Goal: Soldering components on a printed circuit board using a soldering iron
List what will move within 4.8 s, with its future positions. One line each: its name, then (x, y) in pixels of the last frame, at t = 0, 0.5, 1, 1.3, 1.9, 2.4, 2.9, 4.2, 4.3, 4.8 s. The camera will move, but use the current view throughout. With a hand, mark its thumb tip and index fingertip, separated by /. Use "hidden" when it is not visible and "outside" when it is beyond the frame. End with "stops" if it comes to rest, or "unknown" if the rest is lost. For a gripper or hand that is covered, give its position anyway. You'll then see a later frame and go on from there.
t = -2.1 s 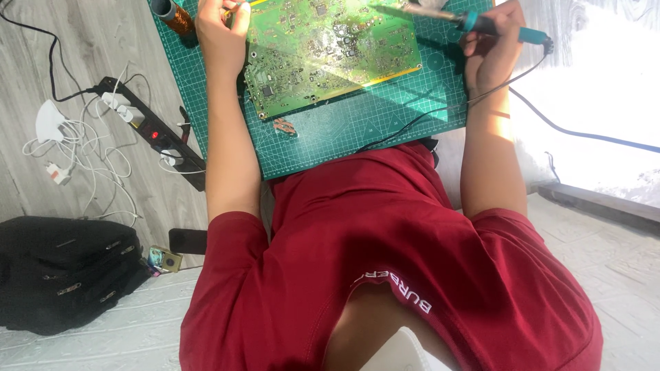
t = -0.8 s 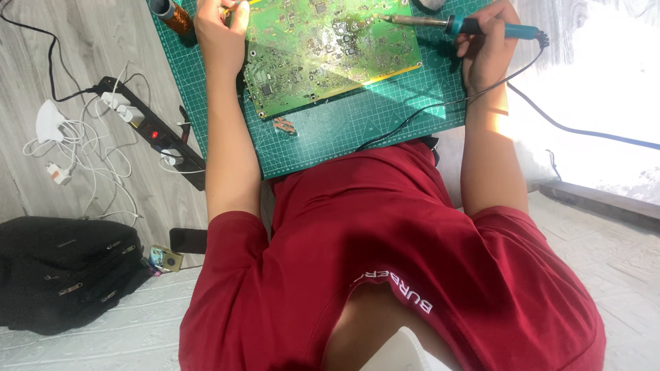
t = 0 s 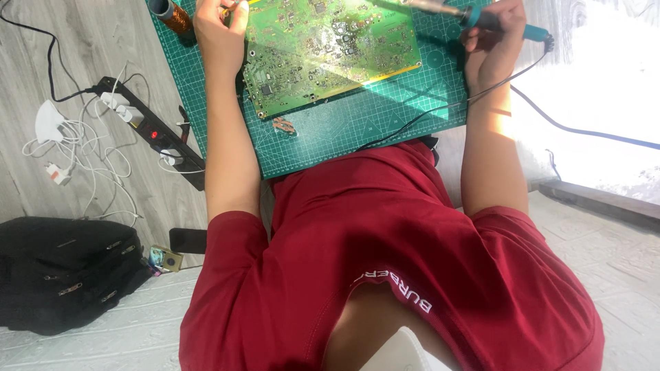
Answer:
teal-handled soldering iron: (477, 16) (447, 23) (434, 26) (443, 24) (440, 30) stops
right hand: (509, 15)/(492, 17) (471, 18)/(466, 15) (458, 16)/(458, 21) (472, 13)/(467, 17) (469, 15)/(461, 23) stops

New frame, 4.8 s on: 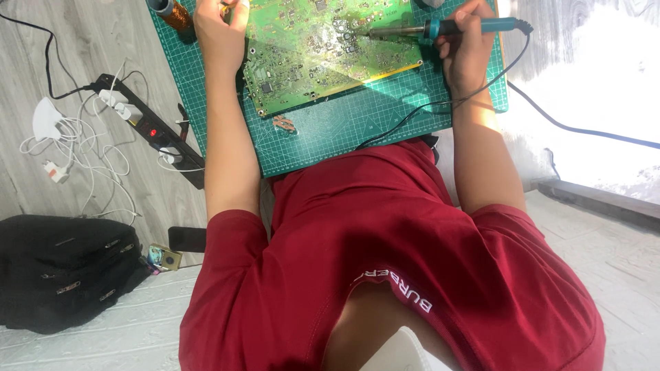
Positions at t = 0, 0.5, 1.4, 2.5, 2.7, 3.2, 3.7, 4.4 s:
teal-handled soldering iron: (437, 28) (437, 23) (441, 23) (450, 24) stops
right hand: (464, 15)/(460, 22) (464, 14)/(460, 17) (469, 14)/(465, 17) (479, 14)/(474, 19) (481, 13)/(476, 18) (482, 14)/(476, 19) (481, 13)/(476, 20) (476, 19)/(470, 17)

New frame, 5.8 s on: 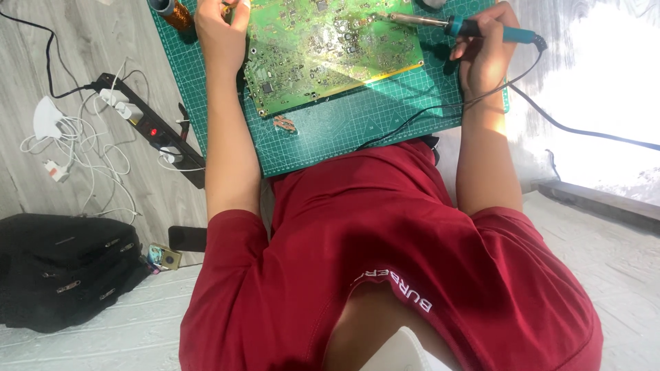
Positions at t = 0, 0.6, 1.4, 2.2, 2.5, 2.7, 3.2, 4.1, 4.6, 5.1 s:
teal-handled soldering iron: (459, 27) (450, 28) (447, 33) (444, 36) (446, 36) (450, 36) (463, 27) (456, 30) (459, 26) (487, 20)
right hand: (488, 22)/(482, 21) (477, 26)/(471, 23) (467, 38)/(466, 26) (456, 54)/(461, 41) (458, 55)/(462, 49) (461, 52)/(468, 48) (488, 21)/(487, 24) (483, 25)/(481, 25) (484, 24)/(476, 22) (519, 21)/(508, 29)

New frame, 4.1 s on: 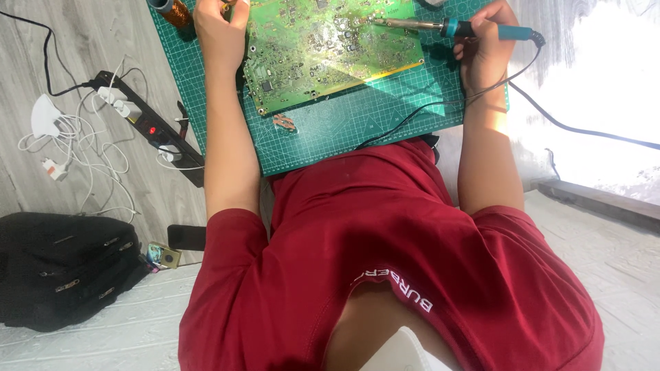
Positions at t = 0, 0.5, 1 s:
teal-handled soldering iron: (455, 28) (458, 23) (487, 18)
right hand: (483, 23)/(480, 23) (484, 22)/(476, 20) (518, 19)/(507, 27)

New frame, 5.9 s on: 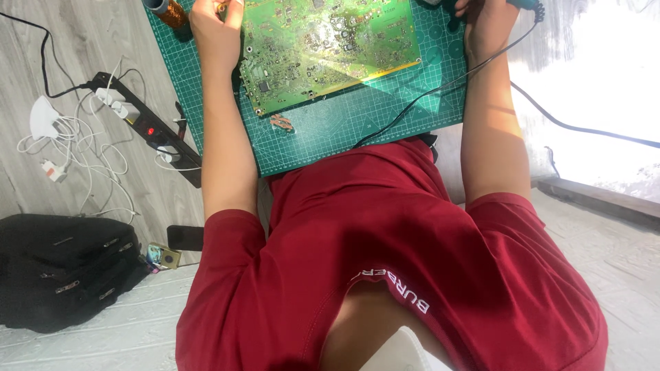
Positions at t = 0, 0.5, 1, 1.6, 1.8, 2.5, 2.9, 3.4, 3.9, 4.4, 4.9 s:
teal-handled soldering iron: (516, 2) (515, 2) (527, 3) (475, 12) (469, 13) (450, 20) (449, 22) (449, 22) (452, 21) (457, 20) (459, 19)
right hand: outside outside outside (504, 7)/(492, 10) (500, 7)/(489, 9) (474, 14)/(466, 14) (473, 17)/(465, 16) (473, 18)/(465, 15) (476, 15)/(469, 15) (483, 15)/(475, 15) (486, 13)/(479, 13)

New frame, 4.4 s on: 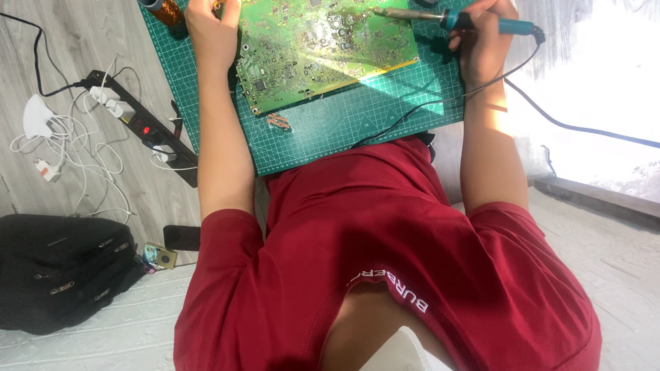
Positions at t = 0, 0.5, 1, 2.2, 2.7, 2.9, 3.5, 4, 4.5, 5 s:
teal-handled soldering iron: (455, 20) (457, 19) (457, 19) (424, 23) (417, 27) (418, 30) (425, 26) (449, 22) stops
right hand: (481, 14)/(473, 14) (484, 13)/(477, 13) (484, 13)/(476, 14) (441, 24)/(444, 15) (433, 28)/(438, 18) (435, 27)/(438, 22) (444, 22)/(444, 20) (479, 13)/(476, 18) (473, 14)/(470, 19) (473, 15)/(469, 17)

